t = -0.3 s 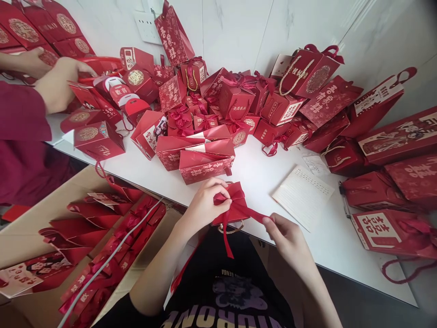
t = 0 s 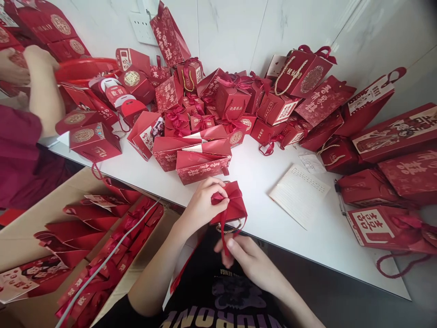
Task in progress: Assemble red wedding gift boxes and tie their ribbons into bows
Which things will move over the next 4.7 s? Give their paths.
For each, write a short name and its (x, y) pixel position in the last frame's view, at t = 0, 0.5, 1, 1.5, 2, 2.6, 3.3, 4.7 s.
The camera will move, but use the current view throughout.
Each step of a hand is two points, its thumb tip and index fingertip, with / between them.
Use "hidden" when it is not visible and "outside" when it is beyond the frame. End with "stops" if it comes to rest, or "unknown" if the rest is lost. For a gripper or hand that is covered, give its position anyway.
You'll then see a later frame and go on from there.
left hand: (226, 199)/(227, 201) (229, 200)/(228, 201) (227, 199)/(226, 200) (227, 201)/(227, 200) (227, 201)/(227, 200) (215, 190)/(211, 189) (211, 195)/(210, 206) (215, 190)/(206, 202)
right hand: (225, 238)/(219, 260) (216, 233)/(227, 245) (219, 239)/(226, 252) (203, 245)/(212, 266) (228, 242)/(230, 258) (236, 191)/(241, 201) (239, 191)/(243, 205) (215, 225)/(207, 217)

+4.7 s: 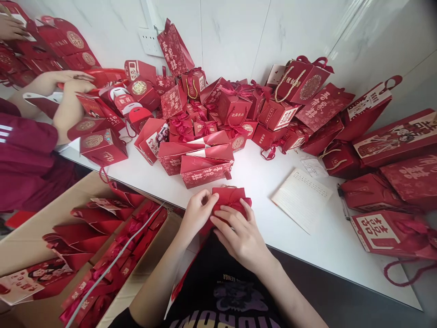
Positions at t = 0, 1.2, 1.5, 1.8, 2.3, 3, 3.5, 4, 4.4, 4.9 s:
left hand: (218, 193)/(210, 205) (222, 206)/(221, 214) (220, 213)/(209, 229) (207, 227)/(195, 237) (233, 202)/(231, 205) (231, 205)/(228, 207) (232, 204)/(228, 207) (218, 201)/(214, 205) (220, 213)/(215, 224) (226, 241)/(220, 254)
right hand: (219, 228)/(210, 220) (230, 226)/(234, 190) (229, 228)/(235, 192) (229, 229)/(233, 191) (249, 207)/(247, 216) (249, 217)/(249, 227) (246, 240)/(240, 260) (258, 232)/(261, 246) (230, 237)/(237, 187) (231, 232)/(244, 187)

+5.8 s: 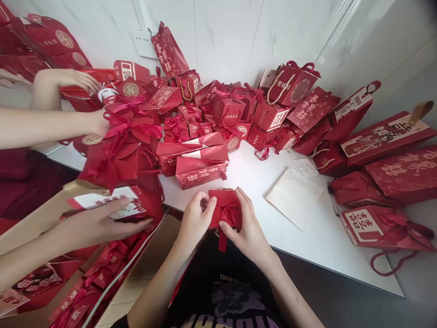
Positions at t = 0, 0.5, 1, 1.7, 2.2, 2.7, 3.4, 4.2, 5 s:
small red gift box with ribbon bow and gold cord handles: (225, 210) (225, 211) (225, 211) (227, 211) (228, 210) (230, 210) (245, 217) (201, 267) (93, 242)
left hand: (216, 197)/(211, 207) (211, 202)/(208, 212) (214, 198)/(210, 205) (213, 200)/(214, 202) (210, 200)/(213, 201) (215, 200)/(211, 205) (260, 263)/(272, 273) outside (8, 277)/(90, 228)
right hand: (222, 220)/(235, 189) (222, 220)/(235, 190) (223, 220)/(234, 190) (242, 195)/(245, 209) (243, 198)/(249, 212) (236, 234)/(244, 187) (239, 251)/(281, 184) (238, 267)/(214, 218) outside/(95, 303)

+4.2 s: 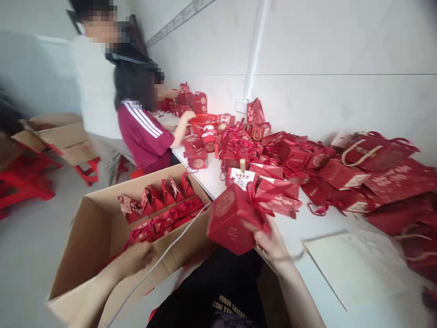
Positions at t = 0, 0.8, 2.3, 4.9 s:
small red gift box with ribbon bow and gold cord handles: (234, 220) (194, 182) (240, 203) (255, 201)
left hand: (166, 249)/(159, 261) (175, 177)/(193, 177) (222, 219)/(229, 182) (244, 222)/(236, 183)
right hand: (257, 225)/(250, 204) (190, 221)/(204, 190) (241, 225)/(256, 178) (252, 214)/(274, 184)

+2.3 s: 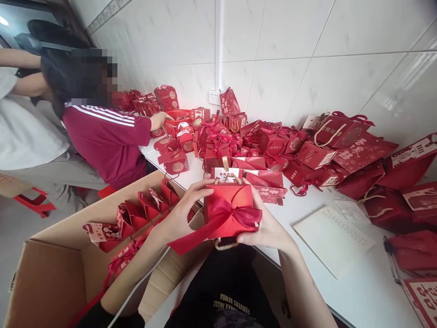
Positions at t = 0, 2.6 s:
small red gift box with ribbon bow and gold cord handles: (231, 212) (247, 206)
left hand: (214, 235)/(215, 191) (241, 246)/(223, 197)
right hand: (236, 240)/(243, 178) (247, 224)/(262, 182)

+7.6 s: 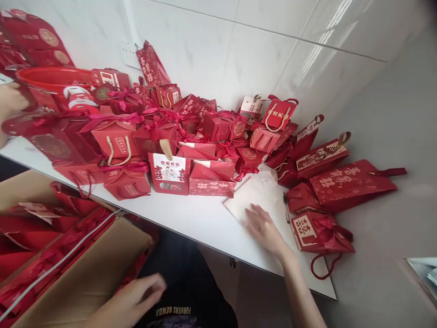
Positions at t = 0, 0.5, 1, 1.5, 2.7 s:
white lined notepad: (251, 204) (242, 221) (246, 244) (242, 243) (242, 243)
clear pen with black cap: (287, 210) (281, 210) (274, 210) (263, 223) (275, 225)
left hand: (178, 282)/(176, 292) (233, 235)/(238, 224) (232, 253)/(240, 247) (232, 252)/(238, 243) (235, 253)/(239, 243)
right hand: (247, 223)/(246, 211) (280, 202)/(275, 200) (274, 206)/(271, 195) (252, 205)/(247, 211) (253, 207)/(256, 218)

